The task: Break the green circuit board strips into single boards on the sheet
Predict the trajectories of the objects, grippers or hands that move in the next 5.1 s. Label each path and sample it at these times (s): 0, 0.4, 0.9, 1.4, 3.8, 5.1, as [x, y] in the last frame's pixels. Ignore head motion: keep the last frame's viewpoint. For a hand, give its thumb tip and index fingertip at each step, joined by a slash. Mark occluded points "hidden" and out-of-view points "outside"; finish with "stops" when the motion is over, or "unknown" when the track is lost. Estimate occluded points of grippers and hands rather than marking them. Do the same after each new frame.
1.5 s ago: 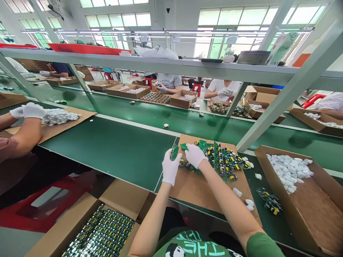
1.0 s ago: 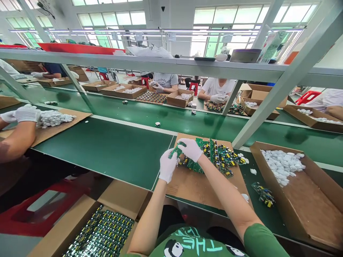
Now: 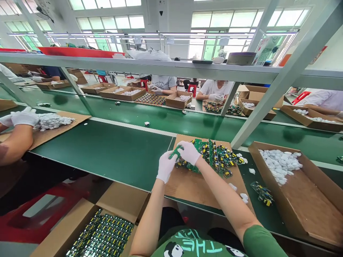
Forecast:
green circuit board strip: hidden hidden [230, 156] [222, 153] [233, 146] [176, 154]
left hand: [178, 154]/[177, 152] [178, 155]/[176, 148] [178, 152]/[172, 145] [177, 154]/[172, 147] [197, 149]/[191, 135] [180, 157]/[179, 157]
right hand: [180, 149]/[177, 147] [179, 147]/[179, 144] [232, 158]/[232, 149] [219, 154]/[221, 147] [238, 146]/[233, 146] [177, 152]/[174, 149]

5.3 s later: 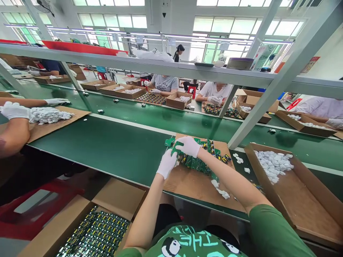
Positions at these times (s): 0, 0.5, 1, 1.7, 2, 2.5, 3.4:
green circuit board strip: [175, 149] [172, 147] [171, 143] [171, 142] hidden hidden hidden
left hand: [178, 153]/[177, 154] [174, 149]/[175, 150] [171, 145]/[173, 145] [173, 142]/[173, 143] [179, 148]/[178, 144] [186, 150]/[185, 145] [176, 160]/[174, 153]
right hand: [176, 147]/[175, 145] [176, 145]/[174, 146] [176, 141]/[174, 140] [178, 142]/[180, 141] [206, 132]/[202, 129] [223, 164]/[222, 156] [181, 155]/[177, 145]

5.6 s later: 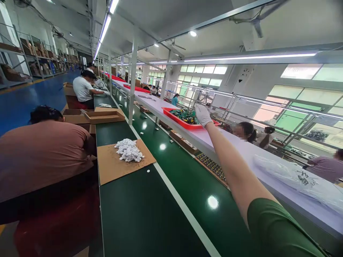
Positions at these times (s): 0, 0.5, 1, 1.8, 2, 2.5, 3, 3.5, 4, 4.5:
right hand: [193, 107]/[195, 105] [271, 133]/[265, 145] unknown

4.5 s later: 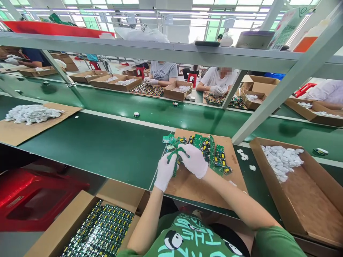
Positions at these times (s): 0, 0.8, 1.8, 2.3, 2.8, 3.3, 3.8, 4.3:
green circuit board strip: [175, 156] [170, 161] [163, 168] [170, 163] [165, 161] stops
green circuit board strip: hidden [198, 148] [198, 148] [198, 148] [199, 147] [210, 151] [210, 170] [188, 162]
single circuit board with yellow parts: hidden [178, 158] [177, 163] [182, 174] [182, 174] hidden hidden hidden
left hand: [176, 153]/[177, 156] [162, 152]/[163, 145] [169, 167]/[166, 161] [175, 167]/[170, 155] [218, 162]/[211, 158] [207, 148]/[205, 148] [205, 172]/[204, 170] [185, 167]/[183, 172]
right hand: [180, 151]/[176, 148] [181, 166]/[176, 158] [181, 172]/[177, 164] [214, 164]/[217, 153] [245, 165]/[243, 155] [249, 164]/[244, 155] [226, 153]/[216, 151] [195, 144]/[191, 138]

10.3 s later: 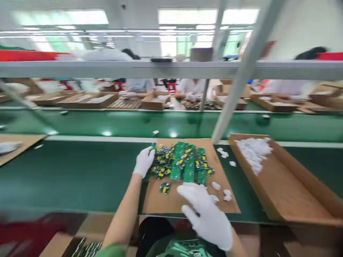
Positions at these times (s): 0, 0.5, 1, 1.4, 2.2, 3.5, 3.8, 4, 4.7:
green circuit board strip: [184, 157] [184, 157] [184, 157] [184, 157] [184, 157] [183, 158] [164, 162] [150, 163] [148, 162]
small green circuit board piece: hidden [151, 151] [153, 148] [160, 151] [149, 152] hidden hidden hidden hidden
left hand: [154, 150]/[152, 148] [154, 154]/[153, 148] [150, 145]/[152, 144] [156, 153]/[156, 148] [155, 161]/[151, 151] [177, 159]/[177, 155] [155, 156]/[164, 160] [150, 166]/[151, 164] [149, 166]/[151, 159]
right hand: [184, 207]/[176, 191] [219, 169]/[216, 159] [205, 169]/[201, 159] [160, 152]/[157, 150] [200, 151]/[198, 142] [192, 162]/[193, 147] [173, 154]/[169, 149] [157, 159]/[158, 160] [153, 160]/[150, 159]

